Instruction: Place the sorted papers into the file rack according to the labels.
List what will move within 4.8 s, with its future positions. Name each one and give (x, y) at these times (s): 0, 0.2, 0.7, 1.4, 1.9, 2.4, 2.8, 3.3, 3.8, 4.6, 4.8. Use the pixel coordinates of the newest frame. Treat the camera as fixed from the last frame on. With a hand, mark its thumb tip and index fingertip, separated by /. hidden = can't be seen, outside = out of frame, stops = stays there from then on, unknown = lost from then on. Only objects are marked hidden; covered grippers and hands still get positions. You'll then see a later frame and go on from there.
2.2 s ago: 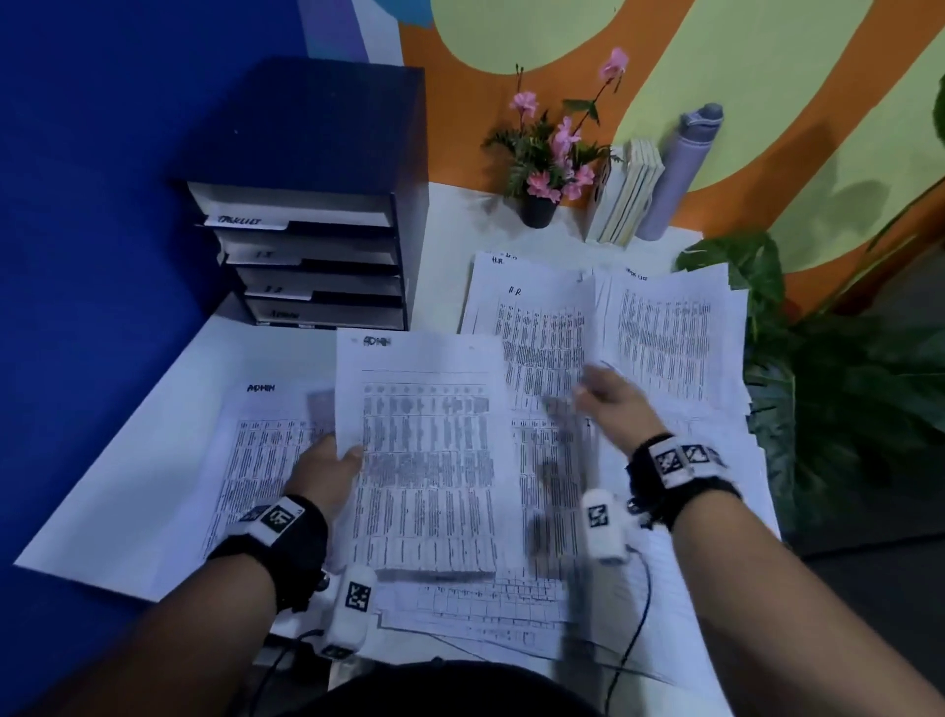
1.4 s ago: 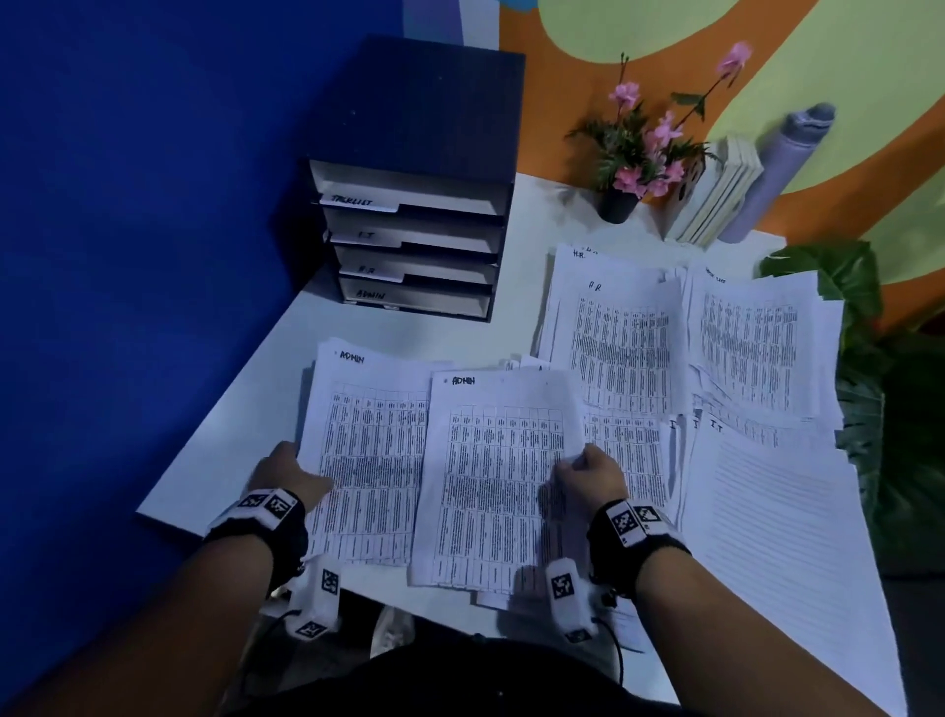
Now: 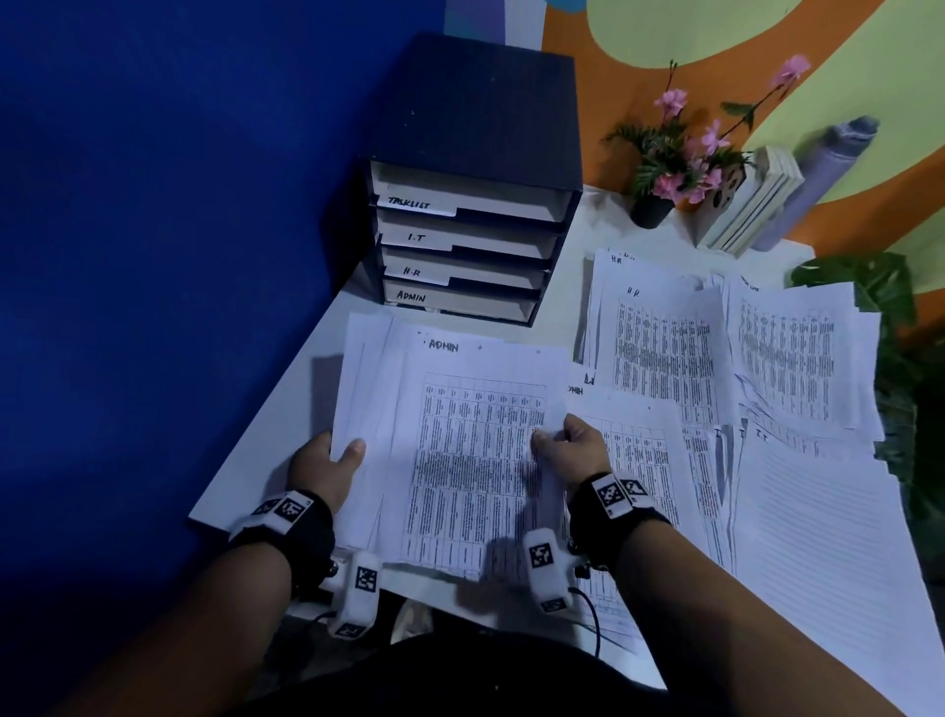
stack of ADMIN papers: (642, 473) (642, 473) (642, 473) (642, 473) (642, 473) (642, 473) (642, 473) (642, 473) (642, 473) (614, 489) (863, 546)
small bunch of ADMIN sheets: (465, 451) (480, 457) (483, 470) (495, 477) (470, 463) (476, 464) (486, 460) (480, 436) (480, 484) (611, 459) (605, 473)
TASK LIST sheet: hidden hidden hidden hidden hidden hidden hidden hidden (356, 400) (406, 435) (423, 426)
left hand: (356, 437)/(353, 438) (344, 455)/(331, 441) (397, 452)/(395, 435) (382, 476)/(333, 441) (382, 440)/(374, 439) (371, 431)/(375, 440) (377, 419)/(381, 431) (362, 415)/(370, 419) (389, 438)/(396, 434) (339, 443)/(337, 444) (355, 432)/(351, 432)
right hand: (534, 434)/(547, 448) (554, 446)/(552, 445) (559, 463)/(551, 454) (572, 462)/(563, 455) (538, 459)/(544, 446) (551, 457)/(549, 451) (557, 457)/(559, 448) (599, 431)/(570, 449) (560, 446)/(571, 448) (679, 438)/(702, 407) (614, 410)/(648, 379)

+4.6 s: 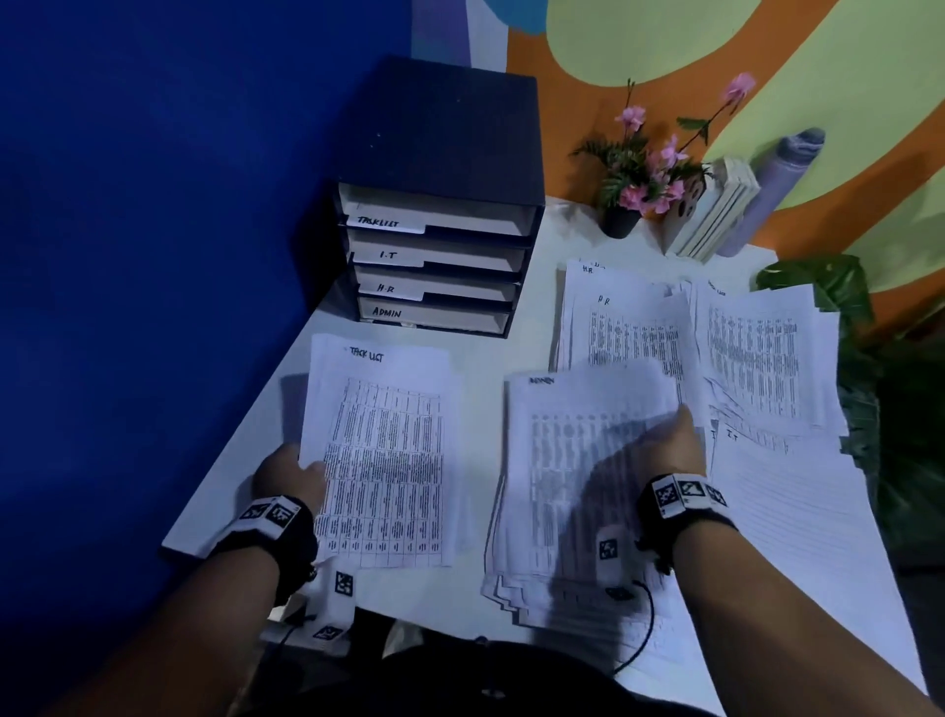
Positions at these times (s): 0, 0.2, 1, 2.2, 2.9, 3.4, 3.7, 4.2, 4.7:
stack of ADMIN papers: (583, 495) (805, 538) (805, 538) (805, 538) (805, 538) (805, 538) (805, 538) (676, 500) (646, 513)
TASK LIST sheet: (384, 451) (399, 441) (455, 461) (604, 426) (755, 399) (789, 376) (812, 392) stops
small bunch of H.R. sheets: hidden hidden (435, 501) (669, 270) (569, 416) (602, 403) (603, 394) (648, 333) (648, 333)
left hand: (315, 462)/(314, 463) (331, 450)/(327, 450) (352, 473)/(352, 475) (587, 352)/(626, 291) (508, 402)/(511, 388) (534, 392)/(541, 376) (540, 393)/(534, 380) (546, 477)/(514, 470) (548, 496)/(531, 479)
right hand: (651, 442)/(672, 410) (586, 417)/(619, 386) (516, 460)/(516, 452) (633, 456)/(635, 458) (821, 414)/(810, 398) (760, 376)/(781, 347) (656, 419)/(669, 379) (688, 392)/(691, 364) (647, 511)/(647, 474)

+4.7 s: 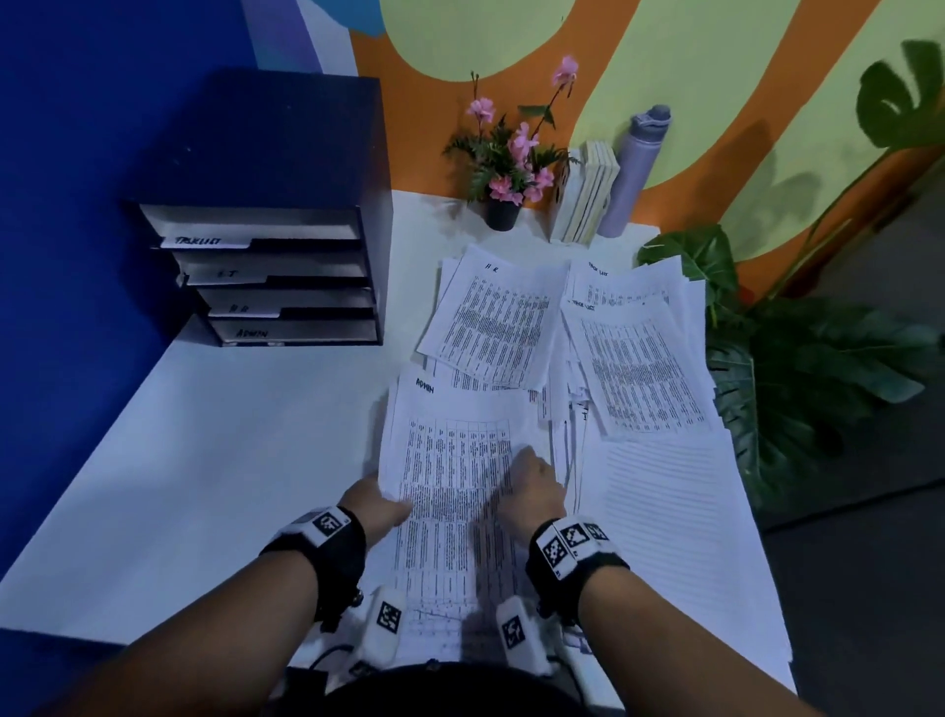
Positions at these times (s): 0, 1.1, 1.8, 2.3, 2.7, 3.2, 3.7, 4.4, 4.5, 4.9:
stack of ADMIN papers: (455, 510) outside outside outside outside outside outside (157, 455) (165, 440) (166, 385)
left hand: (413, 503)/(402, 486) (189, 458)/(173, 442) (203, 429)/(137, 379) (109, 349)/(102, 345) (82, 346)/(104, 340) (188, 392)/(165, 350) (187, 422)/(172, 369) (209, 455)/(204, 447) (210, 468)/(207, 458) (179, 466)/(185, 445)
right hand: (516, 502)/(520, 464) (394, 450)/(444, 407) (362, 416)/(366, 342) (370, 392)/(331, 313) (341, 372)/(339, 306) (346, 361)/(341, 309) (335, 408)/(339, 338) (341, 409)/(344, 370) (345, 404)/(350, 369) (343, 383)/(348, 362)

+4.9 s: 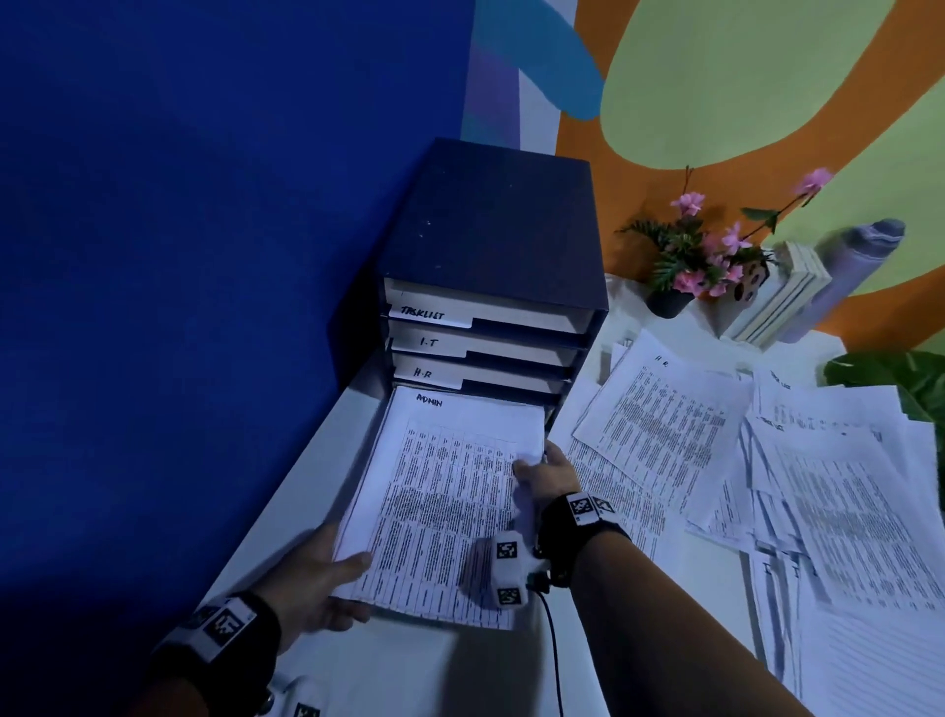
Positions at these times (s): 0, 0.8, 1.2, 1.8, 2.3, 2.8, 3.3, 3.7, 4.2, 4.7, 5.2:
stack of ADMIN papers: (446, 506) (474, 412) hidden hidden hidden hidden hidden hidden hidden hidden hidden
stack of lined I.T. papers: (864, 658) (864, 658) (864, 658) (864, 658) (803, 710) outside (710, 702) (651, 483) (619, 534) (615, 519) (591, 555)
left hand: (376, 553)/(379, 526) (423, 413)/(402, 395) (457, 402)/(428, 388) (537, 543)/(543, 514) (724, 702)/(734, 704) (773, 716)/(751, 695) (748, 711)/(656, 644) (650, 538)/(643, 514) (614, 517)/(585, 500) (621, 536)/(546, 445) (555, 527)/(543, 488)
right hand: (517, 473)/(522, 448) (545, 460)/(552, 433) (611, 502)/(605, 482) (768, 617)/(754, 585) outside outside outside (856, 632)/(870, 570) (794, 607)/(865, 541) (762, 609)/(798, 515) (705, 616)/(711, 566)

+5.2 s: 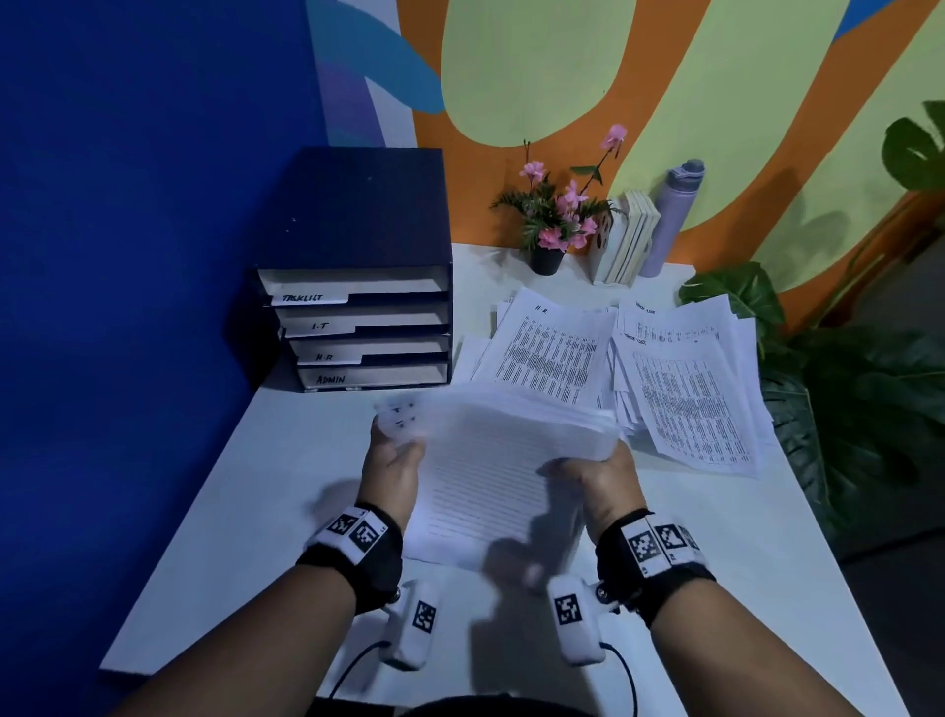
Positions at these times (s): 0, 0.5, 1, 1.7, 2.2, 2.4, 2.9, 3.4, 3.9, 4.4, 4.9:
stack of lined I.T. papers: (495, 476) (479, 435) (479, 435) (419, 459) (367, 409) (363, 381) (381, 325) hidden hidden hidden hidden
stack of H.R. papers: (546, 352) (546, 352) (546, 352) (546, 352) (546, 352) (546, 352) (546, 352) (546, 352) (548, 385) (561, 374) (553, 392)
stack of TASK LIST papers: (691, 384) (691, 384) (691, 384) (691, 384) (691, 384) (691, 384) (691, 384) (691, 384) (684, 387) (677, 392) (664, 421)
left hand: (426, 439)/(417, 415) (395, 377)/(397, 381) (378, 349)/(381, 346) (344, 439)/(342, 421) (290, 465)/(293, 448) (282, 420)/(289, 407) (320, 323)/(322, 315) (402, 393)/(394, 382) (463, 421)/(455, 419) (498, 361)/(488, 381) (495, 413)/(492, 415)
right hand: (544, 473)/(551, 440) (539, 462)/(545, 428) (540, 463)/(545, 422) (480, 412)/(480, 388) (432, 358)/(434, 362) (420, 337)/(431, 350) (472, 390)/(471, 373) (610, 430)/(605, 417) (745, 428)/(773, 406) (725, 434)/(758, 396) (739, 465)/(743, 416)

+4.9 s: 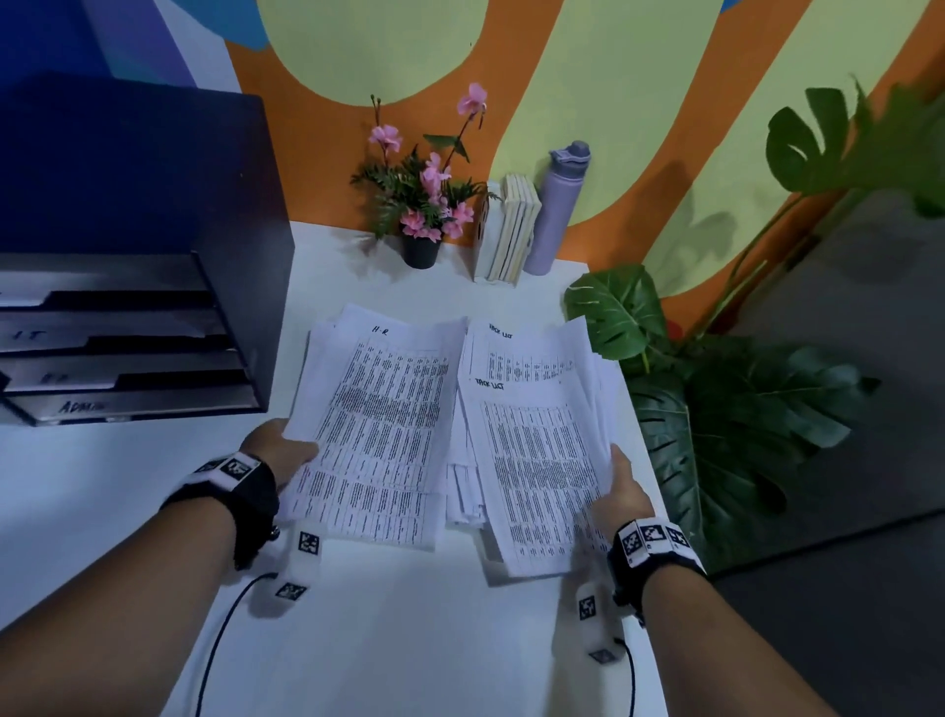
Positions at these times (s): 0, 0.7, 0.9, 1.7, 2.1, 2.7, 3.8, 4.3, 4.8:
stack of H.R. papers: (376, 426) (185, 696) (173, 664) outside outside outside outside (71, 363) hidden
stack of TASK LIST papers: (539, 444) (533, 494) (543, 505) stops
left hand: (313, 449)/(311, 451) (185, 638)/(190, 601) (138, 625)/(163, 581) (9, 574)/outside (44, 546)/(3, 472) (65, 527)/(62, 494) outside (79, 378)/(83, 385) (159, 451)/(167, 432)
right hand: (606, 503)/(615, 443) (483, 554)/(499, 502) (363, 569)/(412, 509) (196, 531)/(246, 422) (220, 544)/(261, 423) (214, 487)/(235, 460) (159, 426)/(188, 436) (239, 446)/(256, 418) (434, 484)/(428, 459)

